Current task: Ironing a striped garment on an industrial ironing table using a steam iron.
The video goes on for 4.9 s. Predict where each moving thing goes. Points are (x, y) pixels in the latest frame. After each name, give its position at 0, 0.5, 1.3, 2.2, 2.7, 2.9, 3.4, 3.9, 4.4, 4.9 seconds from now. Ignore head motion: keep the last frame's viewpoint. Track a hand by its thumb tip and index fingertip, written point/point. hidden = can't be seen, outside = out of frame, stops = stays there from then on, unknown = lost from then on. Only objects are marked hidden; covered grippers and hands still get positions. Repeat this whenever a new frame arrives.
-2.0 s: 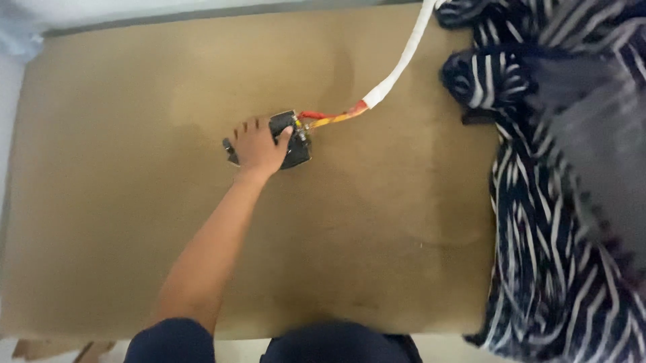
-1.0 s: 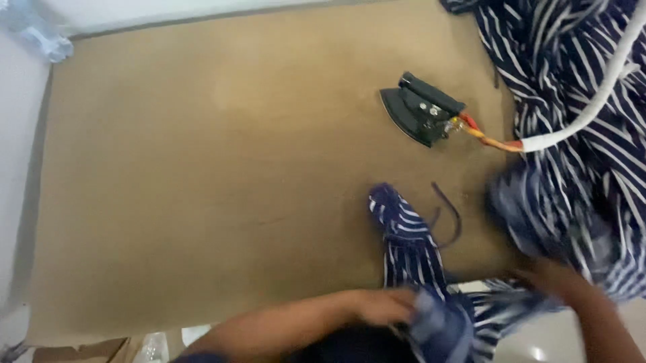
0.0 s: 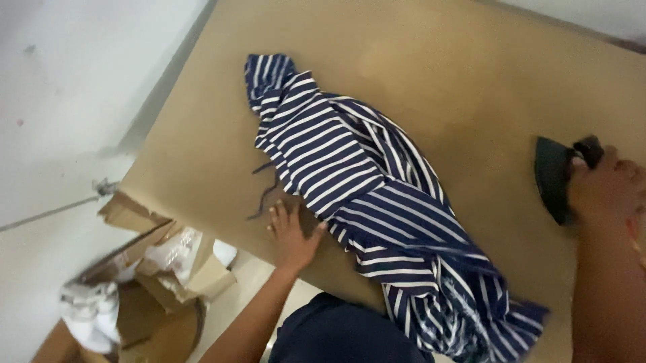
black steam iron: (567, 179) (615, 194) stops
navy and white striped long-sleeved dress: (378, 207) (370, 196) (258, 236) (354, 183) (327, 180) (325, 175) (330, 164) (335, 162) (343, 165) (319, 165)
left hand: (323, 217)/(295, 200) (285, 179)/(271, 182) (135, 278)/(154, 245) (372, 67)/(360, 72) (367, 105)/(382, 95) (358, 98)/(373, 85) (390, 219)/(402, 196) (359, 216)/(401, 195) (362, 220)/(409, 200) (369, 219)/(399, 199)
right hand: (577, 161)/(610, 150) (461, 209)/(475, 201) (239, 264)/(228, 251) (587, 265)/(607, 256) (561, 302)/(573, 304) (641, 345)/(636, 349) (606, 315)/(615, 324) (602, 308)/(614, 317) (538, 313)/(542, 309) (627, 248)/outside

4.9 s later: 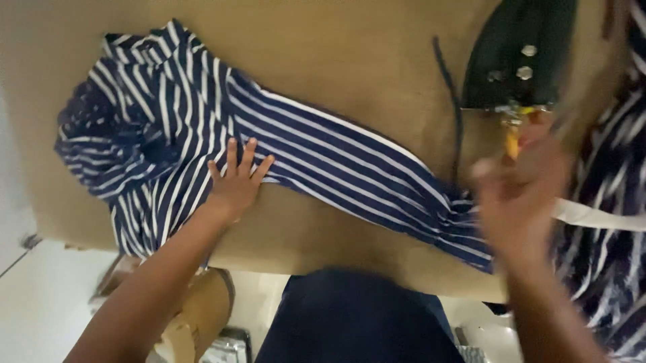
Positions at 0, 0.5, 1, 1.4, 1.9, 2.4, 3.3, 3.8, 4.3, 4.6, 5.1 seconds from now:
black steam iron: (520, 58) (520, 12) (406, 226) (322, 210) (276, 182) (425, 180) (226, 112) (296, 152) (469, 226) (461, 204) (494, 119)
navy and white striped long-sleeved dress: (192, 141) (191, 139) (193, 142) (190, 145) (206, 150) (204, 158) (175, 148) stops
left hand: (242, 192)/(271, 157) (246, 194)/(268, 156) (235, 199)/(264, 159) (208, 195)/(233, 152) (217, 80)/(228, 59) (164, 56)/(163, 53) (116, 163)/(123, 153) (186, 224)/(200, 221) (389, 169)/(410, 174) (448, 131)/(480, 134) outside
right hand: (475, 166)/(500, 139) outside (383, 270)/(385, 232) (287, 203)/(305, 170) (236, 179)/(264, 157) (407, 160)/(429, 175) (174, 104)/(203, 79) (261, 174)/(299, 154) (451, 237)/(483, 213) (429, 218)/(446, 194) (453, 113)/(477, 91)

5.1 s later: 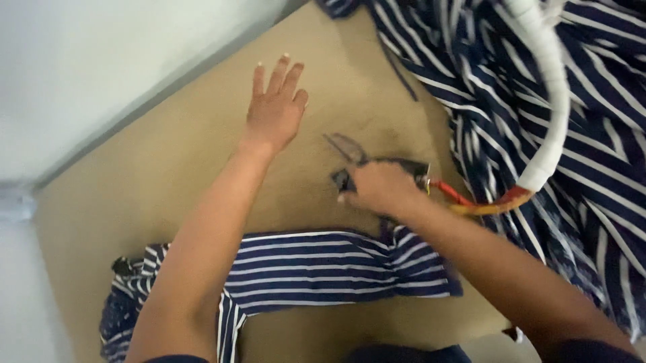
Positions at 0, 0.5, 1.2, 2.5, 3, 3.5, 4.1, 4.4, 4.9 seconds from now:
black steam iron: (382, 182) (343, 126) (279, 172) (255, 156) stops
navy and white striped long-sleeved dress: (232, 287) (173, 332) (162, 355) (368, 261) (302, 295) (305, 290) (232, 329) (289, 310) (359, 283)
left hand: (303, 104)/(298, 99) (274, 322)/(262, 308) (251, 351)/(231, 335) (167, 354)/(158, 353) outside (160, 355)/(168, 353) outside/(141, 362) (165, 362)/(167, 360) (156, 357)/(167, 362)
right hand: (337, 199)/(352, 174) (320, 161)/(337, 121) (232, 197)/(219, 181) unknown

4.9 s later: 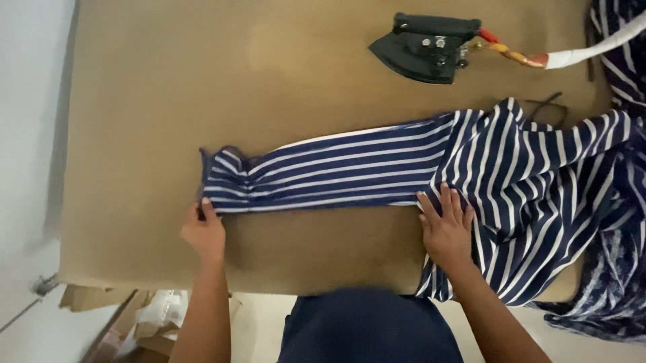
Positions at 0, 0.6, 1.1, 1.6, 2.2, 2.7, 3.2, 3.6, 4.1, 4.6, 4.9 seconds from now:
black steam iron: (426, 48) (426, 48) (405, 116) (293, 203) (174, 193) (394, 163) (360, 154) (358, 154) (358, 155) (357, 153) (357, 159)
navy and white striped long-sleeved dress: (505, 197) (486, 197) (472, 199) (449, 181) (361, 190) (402, 191) (400, 150) (415, 156) (423, 160) (434, 159) (441, 169)
left hand: (201, 200)/(209, 211) (211, 202)/(211, 212) (206, 203)/(205, 211) (205, 214)/(192, 213) (66, 238)/(81, 228) (208, 150)/(222, 139) (190, 141)/(195, 134) (145, 52)/(135, 50) (230, 135)/(224, 104) (255, 162)/(246, 147) (217, 232)/(222, 211)
right hand: (421, 214)/(420, 193) (422, 102)/(433, 89) (403, 147)/(420, 124) (268, 224)/(291, 205) (162, 227)/(190, 202) (374, 162)/(396, 143) (335, 152)/(361, 145) (334, 151)/(365, 146) (332, 152)/(364, 144) (331, 152)/(364, 145) (331, 153)/(359, 141)

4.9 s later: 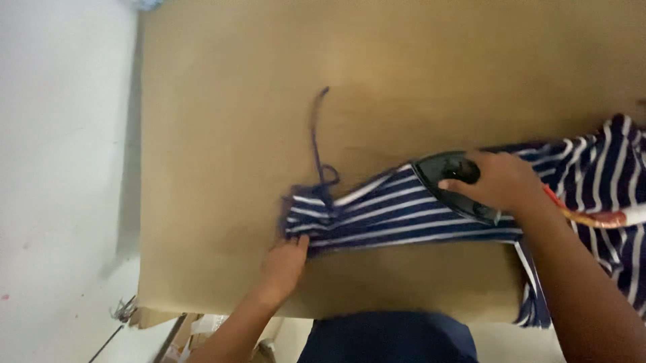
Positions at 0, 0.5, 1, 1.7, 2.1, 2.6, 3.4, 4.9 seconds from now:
black steam iron: (461, 184) (463, 180) (462, 180) (437, 187) (433, 184) (438, 179) (322, 135) (578, 43)
navy and white striped long-sleeved dress: (570, 197) (589, 200) (585, 201) (585, 203) (577, 195) (581, 196) (493, 158) outside
left hand: (301, 258)/(305, 235) (327, 163)/(333, 160) (293, 131)/(283, 113) (319, 113)/(304, 106) (323, 108)/(307, 102) (326, 115)/(298, 108) (272, 35)/(275, 27) (393, 204)/(375, 180)
right hand: (440, 180)/(463, 163) (437, 177)/(463, 163) (439, 179)/(464, 160) (415, 192)/(436, 172) (409, 189)/(434, 169) (413, 191)/(433, 172) (290, 150)/(308, 135) (552, 26)/(570, 17)

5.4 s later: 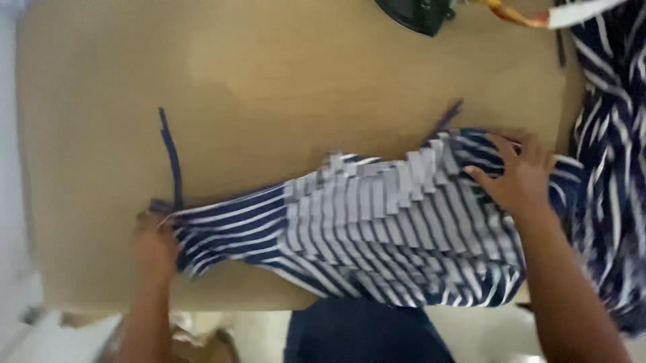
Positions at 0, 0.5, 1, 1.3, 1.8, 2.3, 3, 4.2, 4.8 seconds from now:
black steam iron: (416, 14) (416, 14) (416, 14) (416, 14) (416, 14) (416, 14) (416, 14) (419, 98) (410, 137)
navy and white striped long-sleeved dress: (389, 227) (337, 245) (343, 242) (339, 243) (345, 246) (363, 231) (342, 239) (335, 232) (316, 254)
left hand: (163, 228)/(162, 224) (144, 230)/(147, 224) (275, 197)/(274, 194) (252, 182)/(250, 181) (291, 159)/(287, 139) (363, 172)/(358, 151) (241, 164)/(239, 164) (246, 169)/(246, 175) (237, 180)/(240, 176)
right hand: (466, 169)/(486, 138) (534, 171)/(545, 174) (410, 172)/(416, 170) (426, 166)/(430, 160) (417, 162)/(426, 152) (415, 138)/(423, 132) (477, 182)/(507, 169) (404, 105)/(427, 75) (413, 109)/(429, 106)

